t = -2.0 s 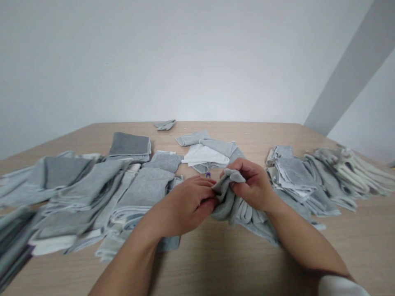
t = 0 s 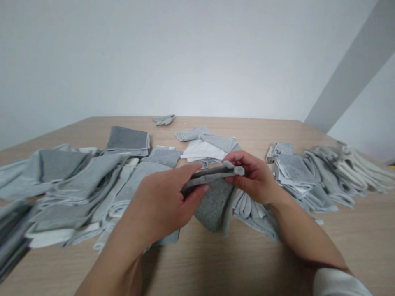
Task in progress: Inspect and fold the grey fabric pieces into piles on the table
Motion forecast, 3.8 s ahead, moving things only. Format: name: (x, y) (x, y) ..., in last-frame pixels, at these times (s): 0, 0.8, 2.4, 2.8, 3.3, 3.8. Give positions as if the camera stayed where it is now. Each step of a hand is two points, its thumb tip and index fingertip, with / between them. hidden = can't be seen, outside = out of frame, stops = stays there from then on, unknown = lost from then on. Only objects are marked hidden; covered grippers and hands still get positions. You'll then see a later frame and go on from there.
grey fabric piece: (216, 196) (220, 213) (207, 196) (206, 193) (206, 194) (209, 199)
left hand: (200, 186)/(201, 172) (195, 212)/(202, 213) (206, 205)/(206, 210) (210, 201)/(212, 205) (208, 200)/(210, 194) (214, 208)/(217, 207)
right hand: (225, 180)/(225, 166) (234, 212)/(228, 210) (215, 179)/(215, 181) (224, 158)/(226, 154) (218, 157)/(220, 153) (207, 192)/(215, 195)

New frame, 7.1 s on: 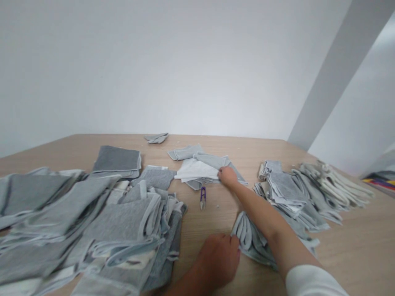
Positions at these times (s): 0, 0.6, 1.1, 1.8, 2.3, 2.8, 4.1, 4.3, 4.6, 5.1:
light grey fabric piece with pale hem: (212, 161) (212, 160) (218, 158) (224, 184) (208, 202) (220, 217) (187, 200) (202, 221) (229, 211) (240, 204)
left hand: (238, 254)/(235, 251) (237, 254)/(236, 252) (219, 218)/(220, 216) (211, 198)/(210, 197) (213, 204)/(206, 215) (220, 216)/(219, 217) unknown
right hand: (218, 175)/(221, 172) (216, 168)/(219, 164) (233, 144)/(232, 146) (241, 156)/(240, 162) (231, 199)/(217, 191) (225, 200)/(215, 208) (263, 169)/(266, 171) (262, 168)/(266, 168) (261, 166)/(269, 167) (275, 145)/(283, 149)

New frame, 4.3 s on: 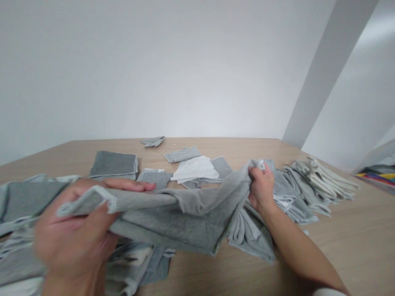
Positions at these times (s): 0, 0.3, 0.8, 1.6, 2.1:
light grey fabric piece with pale hem: (188, 214) (213, 204) (223, 196) (235, 187) (202, 194)
left hand: (137, 195)/(122, 204) (154, 189)/(152, 173) (194, 205)/(194, 210) (191, 193)/(191, 184) (146, 175)/(149, 174)
right hand: (249, 166)/(253, 166) (242, 163)/(252, 165) (249, 144)/(259, 148) (266, 117)/(268, 115) (261, 137)/(255, 142)

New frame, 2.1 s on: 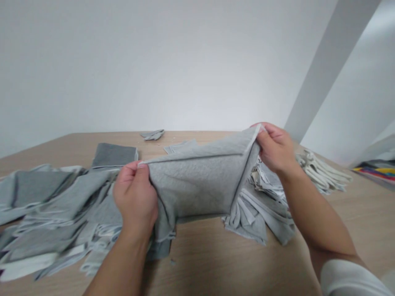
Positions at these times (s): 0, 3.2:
light grey fabric piece with pale hem: (199, 181) (188, 225)
left hand: (145, 164)/(148, 162) (159, 176)/(163, 171)
right hand: (255, 127)/(250, 133) outside/(225, 294)

